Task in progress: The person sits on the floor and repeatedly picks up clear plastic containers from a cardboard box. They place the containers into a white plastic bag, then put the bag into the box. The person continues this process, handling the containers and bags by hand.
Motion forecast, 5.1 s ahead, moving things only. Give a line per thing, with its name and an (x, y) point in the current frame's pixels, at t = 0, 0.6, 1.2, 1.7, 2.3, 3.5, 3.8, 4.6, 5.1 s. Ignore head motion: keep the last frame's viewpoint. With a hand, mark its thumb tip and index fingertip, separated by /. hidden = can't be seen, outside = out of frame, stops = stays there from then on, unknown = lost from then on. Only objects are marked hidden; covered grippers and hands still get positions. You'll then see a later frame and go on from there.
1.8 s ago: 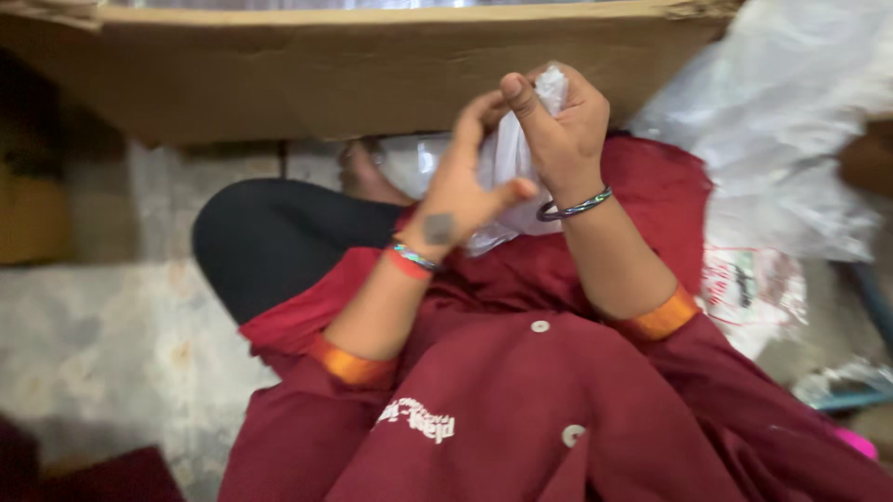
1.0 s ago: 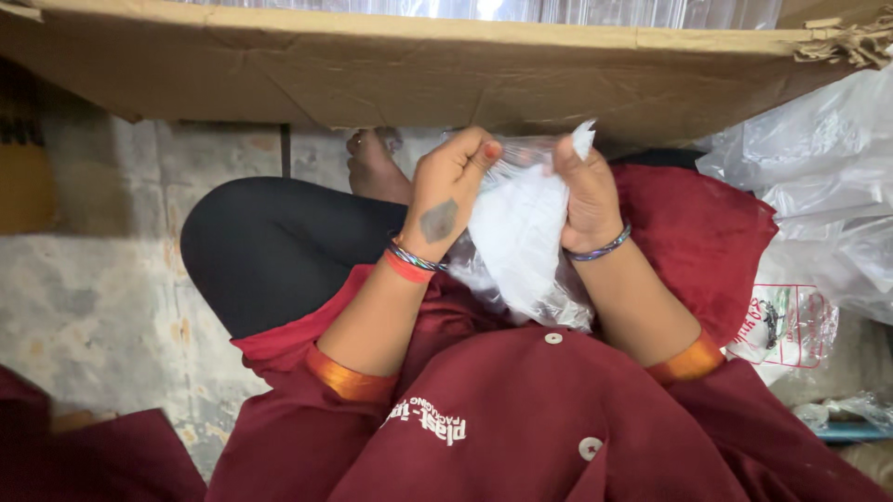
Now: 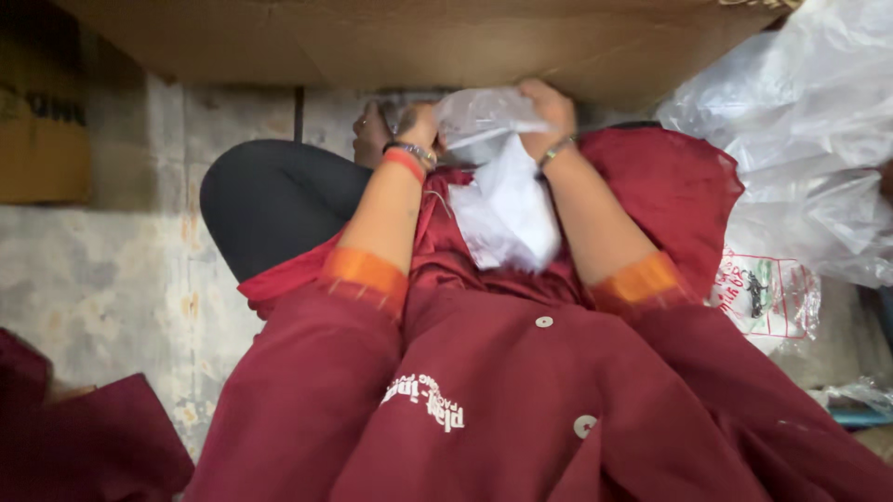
bunch of white plastic bags: (505, 216) (606, 281) (726, 163) (544, 236) (497, 240) (570, 175) (516, 145) (586, 165) (582, 157)
clear plastic container: (481, 123) (627, 261) outside hidden hidden hidden hidden hidden hidden
clear plastic container: hidden hidden hidden outside outside outside outside (586, 36) outside
thin translucent plastic bag: (486, 119) (607, 238) outside hidden hidden hidden hidden hidden hidden
left hand: (443, 90)/(453, 105) (590, 182)/(593, 177) outside outside outside outside outside (515, 11)/outside outside
right hand: (509, 91)/(511, 77) (658, 237)/(651, 221) (883, 74)/(868, 66) (489, 210)/(466, 196) (430, 226)/(417, 227) (536, 109)/(518, 87) (514, 76)/(522, 22) (553, 150)/outside (649, 89)/outside

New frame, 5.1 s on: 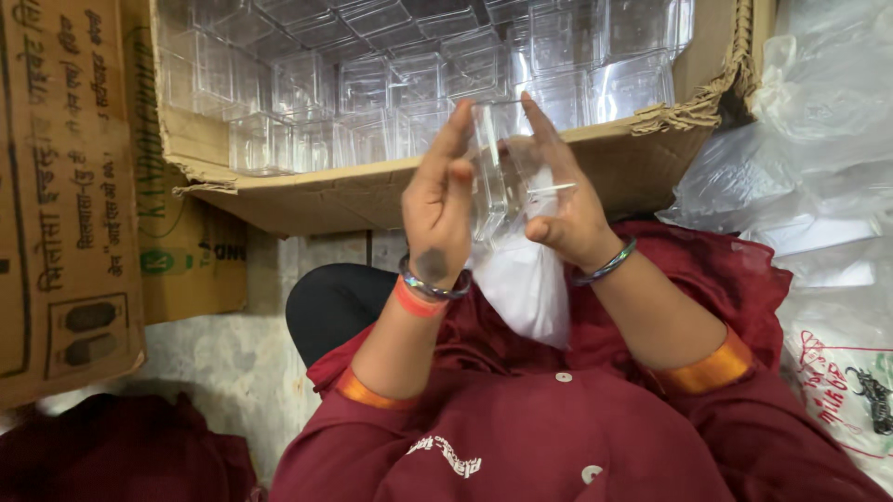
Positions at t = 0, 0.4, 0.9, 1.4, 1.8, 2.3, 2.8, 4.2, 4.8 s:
bunch of white plastic bags: (525, 282) (535, 259) (535, 270) (628, 250) (618, 268) (557, 252) (563, 263) (592, 262) (604, 248)
clear plastic container: (508, 167) (504, 154) (513, 156) (481, 231) (494, 226) (496, 216) (502, 233) (490, 255) hidden
clear plastic container: hidden hidden hidden hidden hidden hidden hidden (428, 125) (468, 239)
left hand: (467, 167)/(457, 116) (494, 214)/(448, 101) (538, 220)/(493, 123) (494, 269)/(477, 197) (498, 264)/(511, 209) (486, 202)/(495, 200) (492, 240)/(485, 215) (425, 124)/(443, 100) (454, 253)/(450, 230)
right hand: (542, 236)/(528, 102) (552, 219)/(540, 90) (552, 221)/(535, 92) (595, 181)/(573, 131) (564, 232)/(546, 210) (504, 215)/(512, 204) (514, 233)/(528, 222) (553, 224)/(566, 193) (565, 211)/(575, 186)

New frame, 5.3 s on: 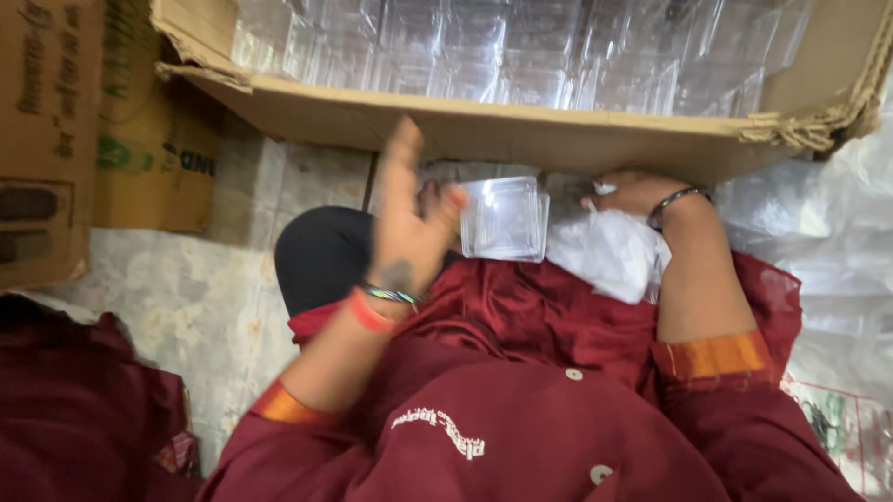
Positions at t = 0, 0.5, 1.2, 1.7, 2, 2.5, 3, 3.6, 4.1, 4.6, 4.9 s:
bunch of white plastic bags: (610, 251) (601, 258) (598, 262) (605, 258) (607, 247) (611, 316) (569, 387) (539, 388) (554, 424) (544, 385) (533, 253)
clear plastic container: hidden outside (494, 210) stops
clear plastic container: hidden (413, 30) (426, 31) (371, 68) (459, 200) (485, 208) stops
thin translucent plastic bag: hidden hidden hidden hidden hidden hidden hidden hidden (498, 350) (511, 313) (510, 200)
left hand: (453, 187)/(400, 133) (376, 7)/outside (421, 26)/(426, 22) (369, 31)/outside (463, 216)/(440, 165) (595, 445)/(578, 317) (554, 357)/(554, 331) (521, 321)/(517, 314) (472, 258)/(485, 279) (425, 284)/(429, 258) (460, 179)/(447, 149)
right hand: (586, 207)/(599, 183) (579, 215)/(587, 187) (577, 221)/(587, 191) (581, 216)/(586, 186) (584, 207)/(590, 181) (672, 285)/(669, 280) (606, 345)/(622, 326) (585, 334)/(588, 325) (568, 359)/(588, 375) (575, 276)/(585, 280) (576, 155)/(561, 97)

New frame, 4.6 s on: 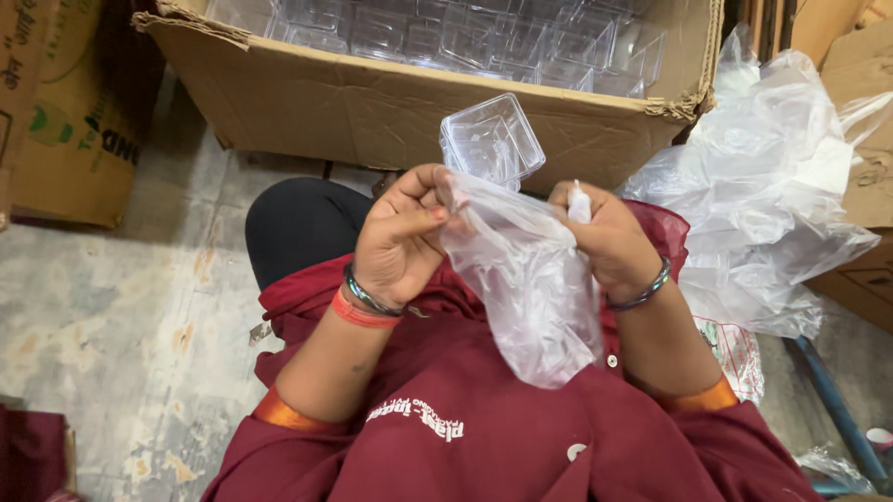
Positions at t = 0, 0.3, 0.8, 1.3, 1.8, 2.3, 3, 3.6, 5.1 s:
bunch of white plastic bags: (537, 293) (508, 204) (524, 227) (543, 320) (681, 229) (573, 274) (536, 292) (545, 254) (629, 268)
clear plastic container: (480, 156) (480, 156) (480, 156) (480, 156) (480, 156) (480, 156) (480, 156) (489, 156) (730, 182)
clear plastic container: (493, 139) (493, 139) (501, 155) (507, 247) (784, 179) hidden hidden hidden hidden
thin translucent plastic bag: (505, 237) (488, 158) (501, 155) (491, 243) (786, 177) hidden hidden hidden hidden
thin translucent plastic bag: hidden hidden hidden hidden hidden hidden hidden (503, 167) (729, 176)
left hand: (441, 205)/(443, 183) (442, 145)/(430, 119) (453, 138)/(447, 101) (449, 164)/(462, 176) (495, 197)/(466, 153) (583, 263)/(566, 243) (537, 239)/(517, 233) (451, 158)/(442, 150) (504, 183)/(479, 138)
right hand: (548, 209)/(555, 215) (544, 114)/(532, 70) (553, 139)/(553, 132) (533, 263)/(520, 220) (881, 159)/(826, 139) (621, 223)/(607, 195) (566, 237)/(562, 236) (551, 171)/(559, 164) (787, 182)/(747, 151)

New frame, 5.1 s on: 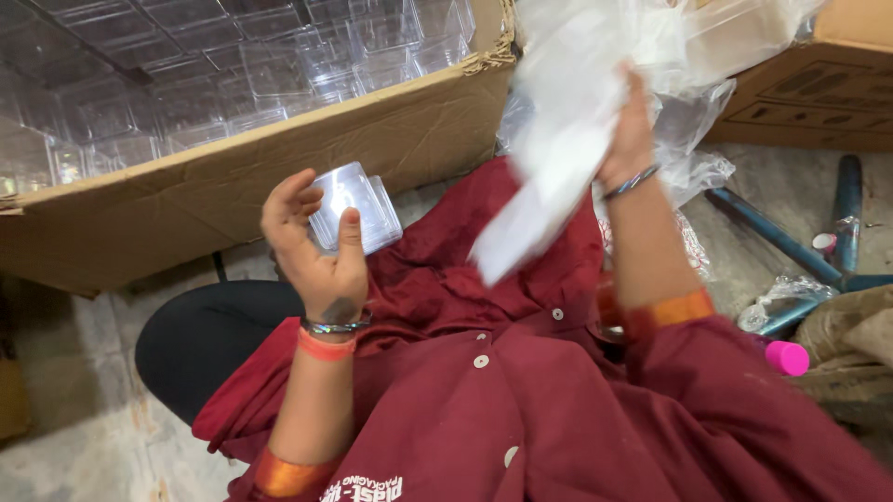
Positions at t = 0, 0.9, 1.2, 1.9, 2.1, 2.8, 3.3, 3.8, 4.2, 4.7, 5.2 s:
bunch of white plastic bags: (537, 209) (446, 259) (459, 269) (433, 295) (443, 285) (452, 289) (448, 288) (441, 292) (434, 222) (442, 239) (453, 307)
clear plastic container: (346, 209) (346, 209) (346, 209) (346, 209) (346, 209) (346, 209) (346, 209) (346, 209) (351, 199) (378, 204) (379, 260)
thin translucent plastic bag: hidden hidden hidden hidden hidden hidden hidden (411, 242) (363, 196) (384, 203) (378, 260)
left hand: (354, 207)/(304, 177) (462, 264)/(423, 222) (428, 246)/(413, 227) (390, 230)/(394, 233) (338, 223)/(364, 234) (389, 241)/(383, 239) (407, 250)/(388, 238) (360, 225)/(381, 230) (313, 198)/(308, 189) (337, 193)/(324, 172) (314, 220)/(321, 224)
right hand: (628, 66)/(583, 52) (429, 188)/(428, 183) (438, 178)/(431, 186) (447, 218)/(451, 235) (437, 217)/(442, 225) (433, 236)/(429, 227) (412, 225)/(408, 221) (426, 211)/(410, 232) (391, 155)/(407, 144) (417, 172)/(407, 164) (413, 245)/(404, 259)

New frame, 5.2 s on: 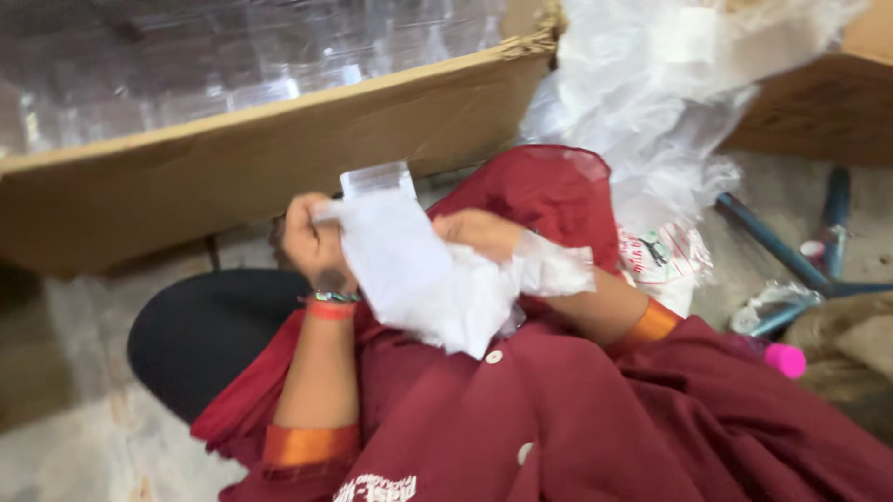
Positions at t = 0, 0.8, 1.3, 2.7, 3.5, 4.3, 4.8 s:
bunch of white plastic bags: (467, 300) (524, 186) (457, 263) (443, 260) (588, 185) (445, 257) (442, 262)
clear plastic container: hidden hidden (368, 197) (393, 197) (644, 60) hidden hidden
thin translucent plastic bag: hidden hidden hidden (394, 193) (648, 52) hidden hidden
left hand: (324, 203)/(331, 207) (418, 213)/(397, 165) (408, 205)/(406, 204) (354, 182)/(345, 162) (371, 183)/(335, 160) (404, 191)/(402, 197) (398, 191)/(409, 193)
right hand: (429, 235)/(418, 248) (549, 119)/(545, 106) (444, 188)/(432, 185) (413, 173)/(408, 159) (695, 29)/(656, 11) (437, 179)/(438, 174) (466, 169)/(457, 190)

